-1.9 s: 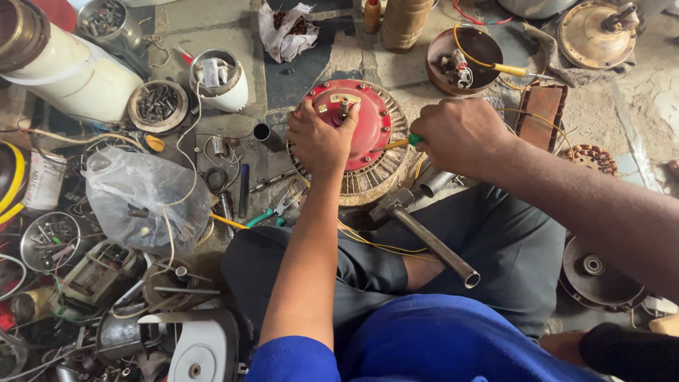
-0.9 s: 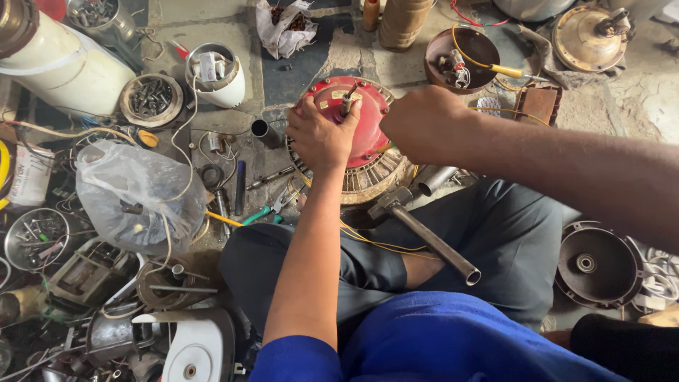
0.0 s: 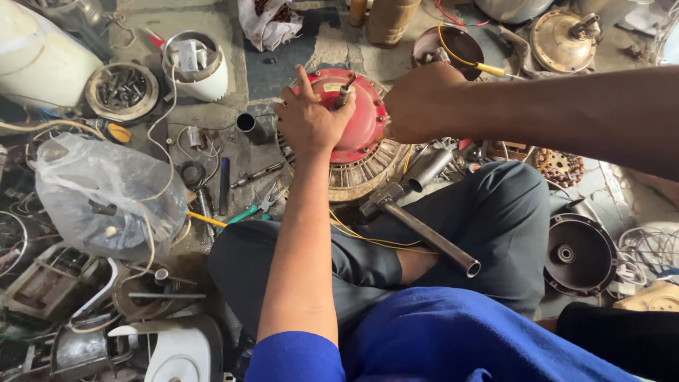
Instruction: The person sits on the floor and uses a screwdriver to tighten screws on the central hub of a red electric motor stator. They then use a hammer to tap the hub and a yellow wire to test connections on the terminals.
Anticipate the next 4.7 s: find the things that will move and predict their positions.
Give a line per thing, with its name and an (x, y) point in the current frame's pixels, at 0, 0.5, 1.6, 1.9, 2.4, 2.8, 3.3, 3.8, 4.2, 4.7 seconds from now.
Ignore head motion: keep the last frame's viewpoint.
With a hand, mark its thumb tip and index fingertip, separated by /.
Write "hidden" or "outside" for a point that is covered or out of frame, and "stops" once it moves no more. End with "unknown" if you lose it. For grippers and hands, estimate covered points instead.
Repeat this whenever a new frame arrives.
green-handled screwdriver: (386, 138) hidden hidden (386, 137) (416, 133) (440, 130) (469, 126) (463, 132) (476, 117) (438, 115)
left hand: (351, 97)/(297, 69) (352, 96)/(299, 67) (351, 97)/(299, 70) (352, 98)/(300, 70) (351, 93)/(298, 64) (350, 97)/(299, 70) (355, 103)/(327, 75) (343, 92)/(345, 80) (355, 95)/(329, 77) (356, 102)/(305, 72)
right hand: (400, 133)/(414, 127) (409, 132)/(417, 125) (406, 135)/(414, 131) (410, 140)/(420, 134) (402, 141)/(410, 129) (401, 137)/(402, 136) (464, 139)/(465, 115) (457, 147)/(457, 121) (479, 120)/(494, 94) (440, 119)/(452, 77)

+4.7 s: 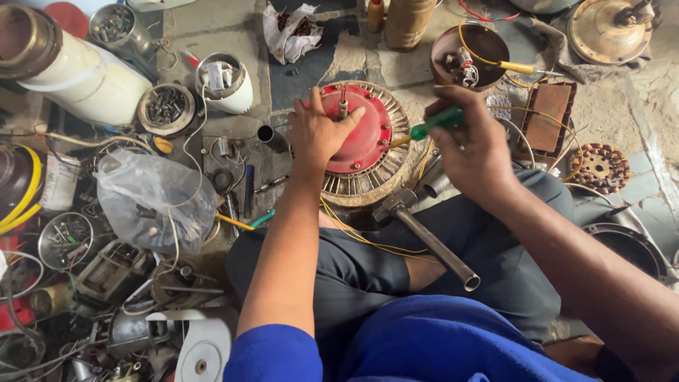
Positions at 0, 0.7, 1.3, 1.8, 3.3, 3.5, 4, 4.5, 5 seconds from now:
green-handled screwdriver: (420, 133) (382, 142) (379, 146) hidden (408, 165) stops
left hand: (363, 113)/(314, 87) (361, 112)/(313, 91) (361, 111)/(313, 89) (358, 109)/(312, 88) (345, 108)/(334, 95) (329, 104)/(330, 92) (344, 94)/(339, 91) (339, 87)/(337, 89) (341, 89)/(336, 90)
right hand: (433, 133)/(441, 92) (385, 139)/(383, 99) (395, 151)/(392, 136) (390, 168)/(393, 158) (382, 115)/(380, 104) (336, 103)/(344, 90) (351, 88)/(357, 82) (359, 80)/(352, 70) (343, 87)/(349, 81)

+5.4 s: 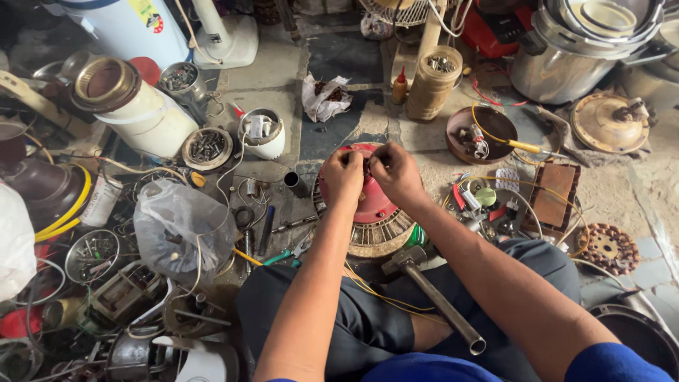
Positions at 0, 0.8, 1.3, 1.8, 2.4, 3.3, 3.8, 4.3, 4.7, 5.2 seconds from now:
left hand: (356, 151)/(356, 153) (362, 149)/(363, 152) (356, 146)/(357, 143) (365, 151)/(362, 134) (349, 158)/(349, 159) (344, 156)/(348, 153) (350, 159)/(351, 154) (359, 168)/(356, 169) (352, 159)/(348, 158) (370, 195)/(343, 164)
right hand: (364, 151)/(368, 150) (371, 155)/(375, 151) (387, 145)/(390, 140) (553, 269)/(551, 263) (533, 268)/(530, 264) (531, 269)/(527, 265) (532, 269)/(528, 264) (531, 269)/(527, 263) (530, 270)/(527, 264) (632, 264)/(619, 244)

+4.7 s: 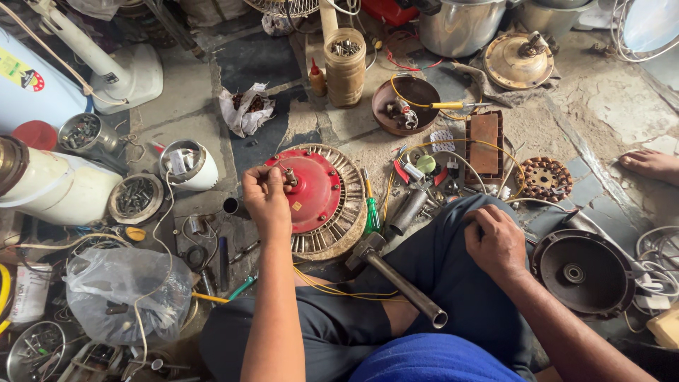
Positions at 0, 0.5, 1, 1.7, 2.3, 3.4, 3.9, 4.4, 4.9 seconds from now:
left hand: (276, 169)/(272, 169) (303, 201)/(266, 178) (290, 216)/(255, 206) (304, 219)/(253, 208) (297, 217)/(253, 207) (305, 219)/(252, 210) (235, 252)/(227, 238) (253, 268)/(246, 261) (279, 204)/(255, 178)
right hand: (473, 225)/(469, 220) (557, 192)/(544, 176) outside/(650, 161) outside/(646, 171) (631, 181)/(592, 171) (519, 204)/(500, 196) (519, 205)/(500, 197) (518, 205)/(499, 194) (515, 198)/(503, 192)

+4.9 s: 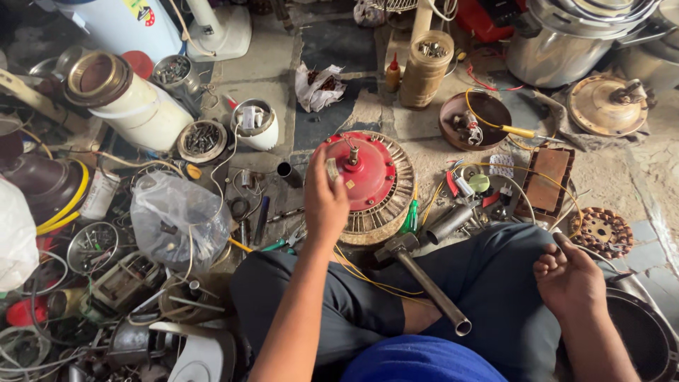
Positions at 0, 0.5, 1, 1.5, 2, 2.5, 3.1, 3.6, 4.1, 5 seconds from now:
steel hammer with pipe handle: (426, 283) (426, 283) (426, 283) (426, 283) (426, 283) (426, 283) (426, 283) (426, 283) (428, 284) (458, 177)
left hand: (336, 179)/(323, 149) (345, 150)/(340, 126) (350, 143)/(348, 131) (349, 134)/(344, 131) (349, 131)/(342, 133) (341, 130)/(341, 130) (351, 200)/(333, 172) (340, 190)/(307, 176) (330, 187)/(309, 175) (344, 193)/(306, 179)
right hand: (569, 240)/(557, 232) (569, 246)/(556, 235) (568, 246)/(557, 238) (566, 245)/(551, 233) (565, 243)/(552, 230) (565, 243)/(552, 231) (564, 243)/(551, 231) (565, 243)/(553, 231) (461, 283)/(470, 272) (468, 211)/(463, 172)

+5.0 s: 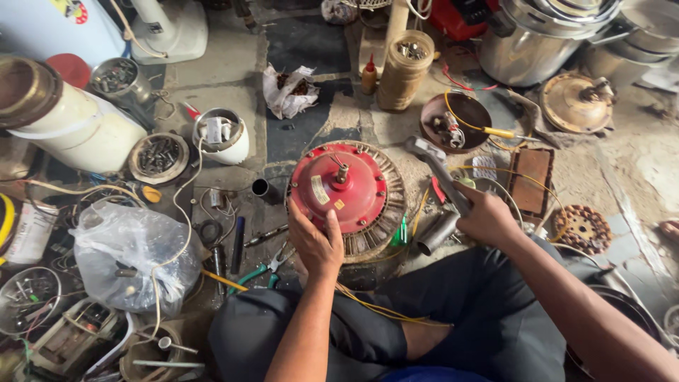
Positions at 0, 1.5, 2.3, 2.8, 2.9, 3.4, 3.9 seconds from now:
steel hammer with pipe handle: (450, 186) (420, 172) stops
left hand: (333, 212)/(289, 199) (312, 195)/(291, 179) (302, 178)/(292, 168) (306, 190)/(297, 181) stops
right hand: (462, 220)/(453, 180) (630, 196)/(657, 201) (543, 183)/(584, 154) (518, 197)/(552, 160) (508, 197)/(527, 170) (491, 208)/(497, 195) (493, 206)/(497, 195)

